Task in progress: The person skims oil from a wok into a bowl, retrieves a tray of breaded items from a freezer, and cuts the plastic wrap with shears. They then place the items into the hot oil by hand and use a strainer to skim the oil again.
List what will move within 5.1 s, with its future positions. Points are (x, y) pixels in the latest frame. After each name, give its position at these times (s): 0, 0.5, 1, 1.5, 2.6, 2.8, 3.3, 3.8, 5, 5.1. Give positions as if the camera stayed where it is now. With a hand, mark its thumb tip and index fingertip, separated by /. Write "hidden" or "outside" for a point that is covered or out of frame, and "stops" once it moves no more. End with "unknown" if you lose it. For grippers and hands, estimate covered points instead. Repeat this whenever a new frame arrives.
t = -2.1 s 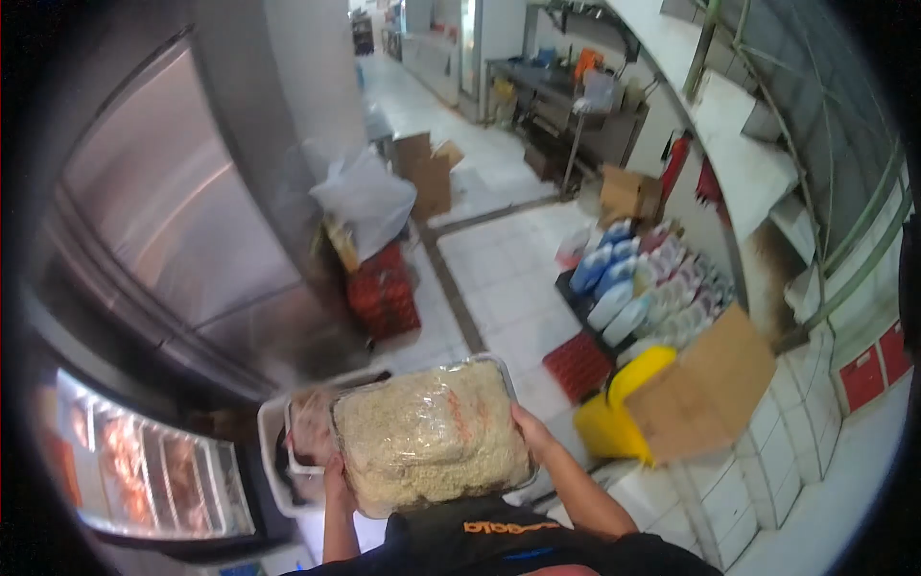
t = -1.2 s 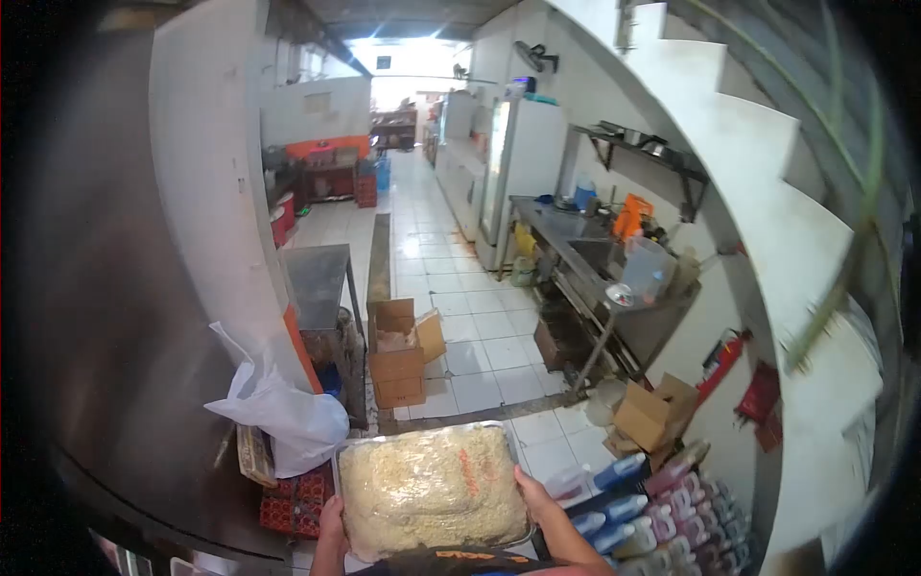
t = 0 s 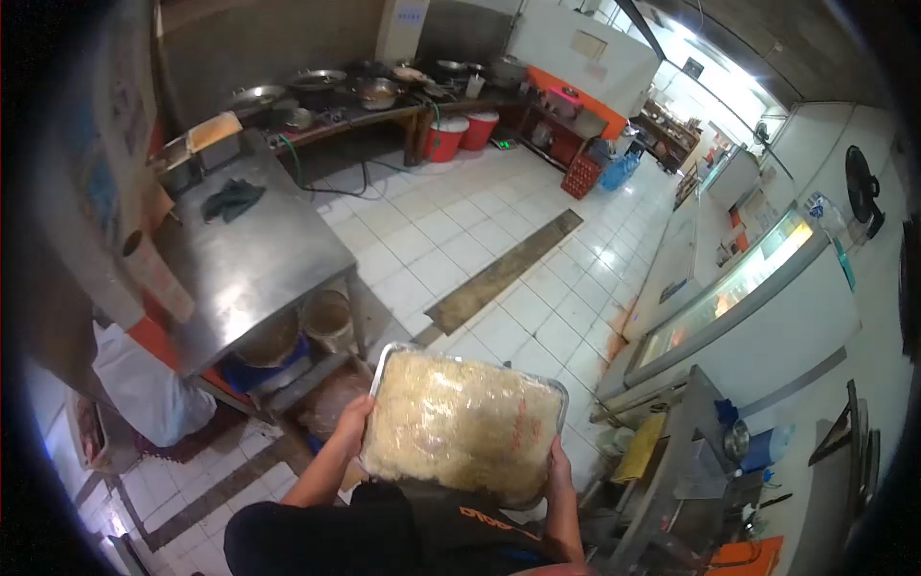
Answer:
metal tray of breaded pieces: (463, 425) (522, 316) (483, 227) (437, 175) (258, 187) (245, 191) stops
clear plastic wrap: (463, 419) (521, 310) (481, 222) (434, 171) (253, 184) (240, 188) stops
left hand: (372, 397)/(384, 402) (444, 321)/(452, 324) (424, 245)/(432, 245) (396, 198)/(403, 198) (250, 223)/(253, 221) (241, 231)/(244, 230) (259, 137)/(252, 135) (350, 151)/(345, 149) (406, 135)/(405, 139) (415, 132)/(414, 135)
right hand: (560, 437)/(538, 430) (589, 302)/(568, 307) (529, 203)/(514, 213) (472, 150)/(461, 161) (254, 157)/(258, 168) (246, 155)/(248, 165) (433, 186)/(435, 190) (461, 180)/(458, 187) (497, 132)/(496, 135) (505, 129)/(505, 132)

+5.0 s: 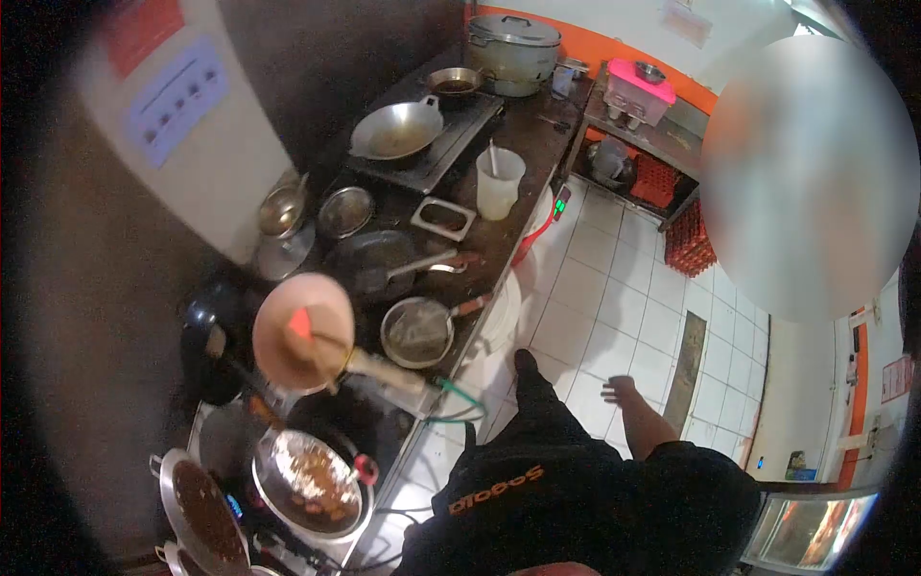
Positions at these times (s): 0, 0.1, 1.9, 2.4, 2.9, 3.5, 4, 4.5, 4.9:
black-handled shears: hidden hidden hidden (449, 547) outside outside outside outside outside
left hand: (432, 515)/(434, 516) (438, 480)/(439, 483) (644, 484)/(644, 482) outside outside outside outside outside outside
right hand: (610, 376)/(607, 377) (612, 318)/(611, 318) (581, 322)/(581, 324) (456, 546)/(459, 543) outside outside outside outside outside

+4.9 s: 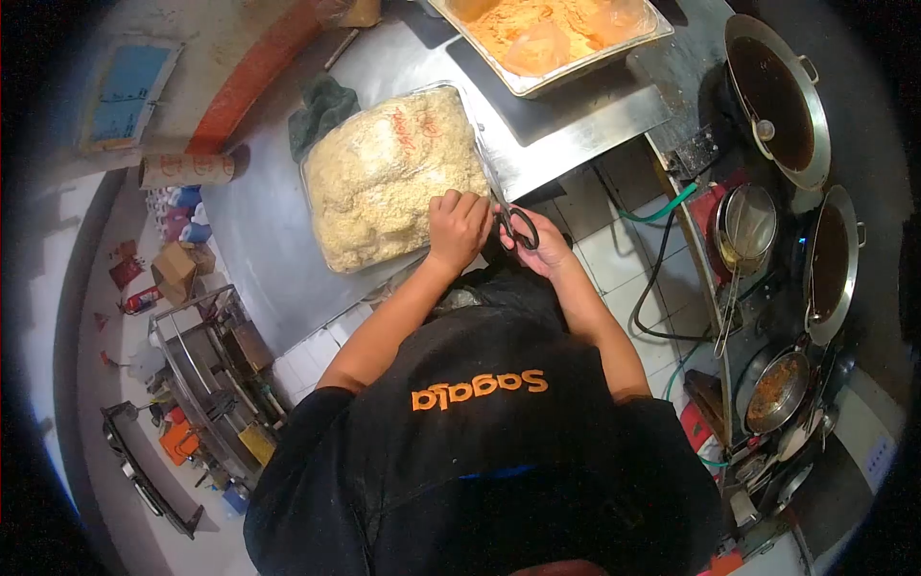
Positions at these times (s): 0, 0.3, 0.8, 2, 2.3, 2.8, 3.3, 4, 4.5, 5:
clear plastic wrap: (394, 167) (393, 166) (387, 164) (386, 149) (385, 152) (383, 153) (371, 187) (265, 194) (288, 209) (280, 211)
black-handled shears: (505, 210) (500, 192) (488, 158) (526, 137) (552, 188) (546, 196) (547, 186) (533, 127) (549, 131) (549, 131)
left hand: (489, 211)/(486, 204) (487, 213)/(484, 205) (485, 215)/(483, 205) (466, 156)/(476, 152) (460, 179)/(465, 176) (461, 197)/(457, 191) (370, 175)/(361, 172) (200, 188)/(198, 194) (241, 226)/(245, 229) (291, 164)/(289, 146)
right hand: (516, 217)/(497, 211) (511, 199)/(495, 197) (494, 160)/(483, 161) (538, 164)/(544, 143) (564, 206)/(559, 183) (584, 210)/(559, 187) (579, 204)/(561, 182) (546, 154)/(549, 127) (431, 150)/(426, 134) (361, 135)/(363, 115)

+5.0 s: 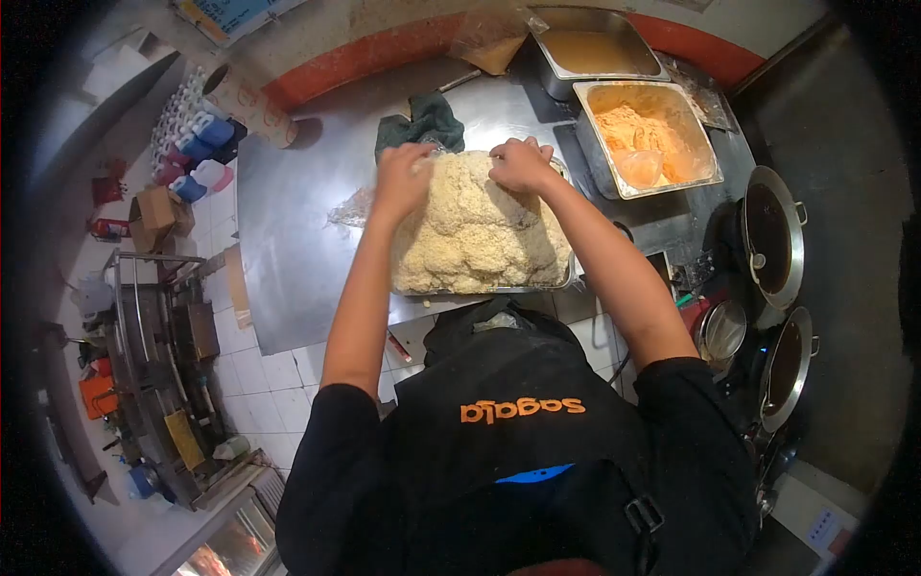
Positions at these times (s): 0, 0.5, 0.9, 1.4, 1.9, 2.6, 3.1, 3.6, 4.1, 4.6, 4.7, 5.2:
breaded cutlet: (507, 187) (514, 183) (516, 181) (533, 190) (543, 186) (809, 349) (790, 411) (789, 412) (789, 412) hidden hidden hidden
breaded cutlet: hidden (461, 178) (464, 176) (475, 170) (481, 165) (702, 195) (832, 345) (810, 355) (804, 354) hidden hidden hidden
left hand: (424, 166)/(427, 148) (469, 152)/(466, 151) (475, 154)/(466, 154) (480, 165)/(465, 142) (481, 167)/(463, 146) (711, 192)/(725, 165) (830, 335)/(837, 325) (808, 348)/(815, 341) (823, 331)/(833, 325) (655, 224)/(662, 204) (527, 197)/(527, 176) (446, 163)/(451, 152)
right hand: (497, 174)/(496, 157) (515, 183)/(509, 165) (526, 187)/(525, 169) (548, 186)/(558, 169) (550, 186)/(560, 173) (814, 358)/(818, 353) (794, 411)/(794, 414) (797, 420)/(799, 420) (752, 520)/(751, 517) (732, 326)/(732, 315) (671, 275)/(667, 261) (520, 169)/(519, 153)

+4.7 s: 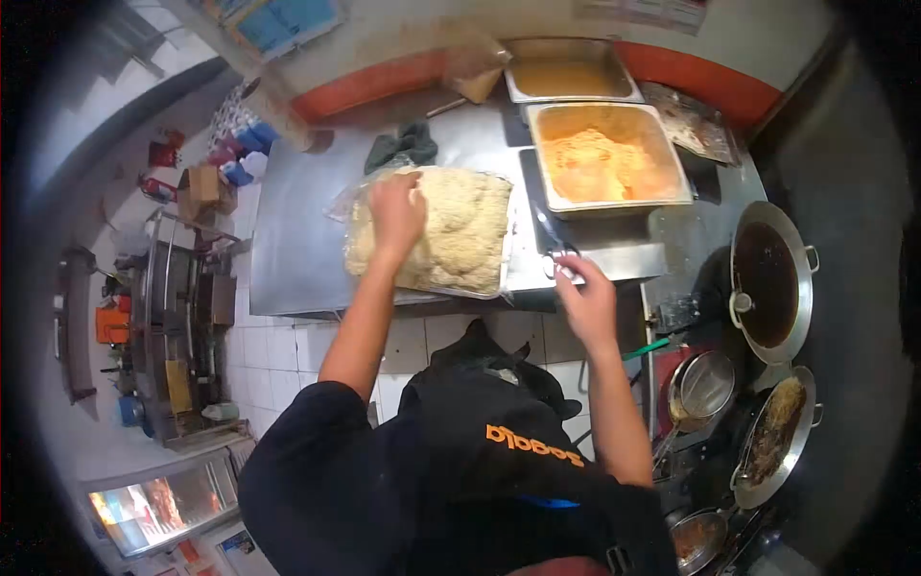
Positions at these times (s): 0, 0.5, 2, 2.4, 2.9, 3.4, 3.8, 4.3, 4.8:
breaded cutlet: hidden (462, 190) (779, 344) (786, 487) (763, 483) hidden hidden hidden hidden
breaded cutlet: hidden (403, 187) (686, 230) (817, 423) (788, 405) hidden hidden hidden hidden
left hand: (425, 193)/(427, 175) (397, 172)/(407, 164) (668, 214)/(699, 206) (815, 416)/(825, 409) (793, 403)/(797, 398) (780, 431)/(786, 426) (595, 407)/(602, 403) (522, 400)/(531, 388) (552, 418)/(561, 411)
right hand: (561, 275)/(561, 261) (457, 180)/(465, 168) (779, 365)/(797, 361) (787, 484)/(792, 491) (766, 490)/(766, 493) (711, 557)/(714, 555) (654, 476)/(648, 471) (661, 454)/(660, 452) (662, 450)/(659, 447)

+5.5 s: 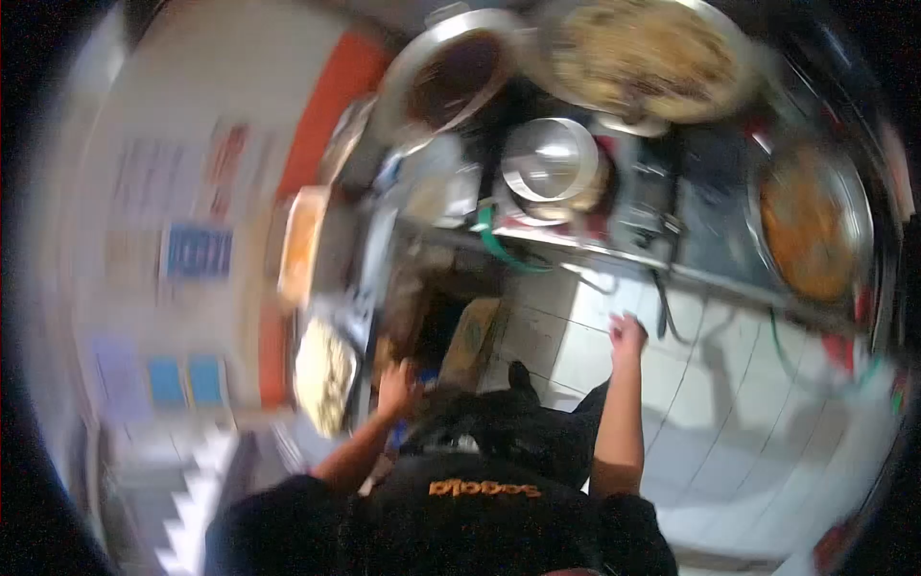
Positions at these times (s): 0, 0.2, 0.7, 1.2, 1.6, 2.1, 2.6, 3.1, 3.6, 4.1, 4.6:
clear plastic wrap: hidden hidden (292, 416) (280, 420) (283, 422) (268, 420) (268, 420) (268, 420) hidden hidden hidden
breaded cutlet: hidden hidden hidden (295, 400) (295, 400) (296, 401) (290, 401) (271, 382) (261, 373) (221, 301) (602, 9)
breaded cutlet: hidden hidden hidden hidden hidden (292, 408) (292, 407) (284, 400) (262, 393) (216, 343) (326, 83)
left hand: (416, 383)/(409, 365) (353, 373)/(344, 362) (298, 401)/(300, 401) (294, 400)/(296, 401) (295, 404)/(296, 407) (294, 407)/(288, 403) (293, 406)/(287, 401) (283, 404)/(282, 400) (259, 398)/(259, 393) (211, 343)/(208, 339) (310, 80)/(319, 64)
right hand: (623, 316)/(621, 311) (535, 336)/(536, 334) (287, 370)/(288, 366) (300, 400)/(296, 393) (302, 401)/(298, 394) (299, 400)/(298, 395) (293, 399)/(292, 392) (273, 378)/(274, 371) (263, 370)/(264, 362) (227, 297)/(227, 285) outside

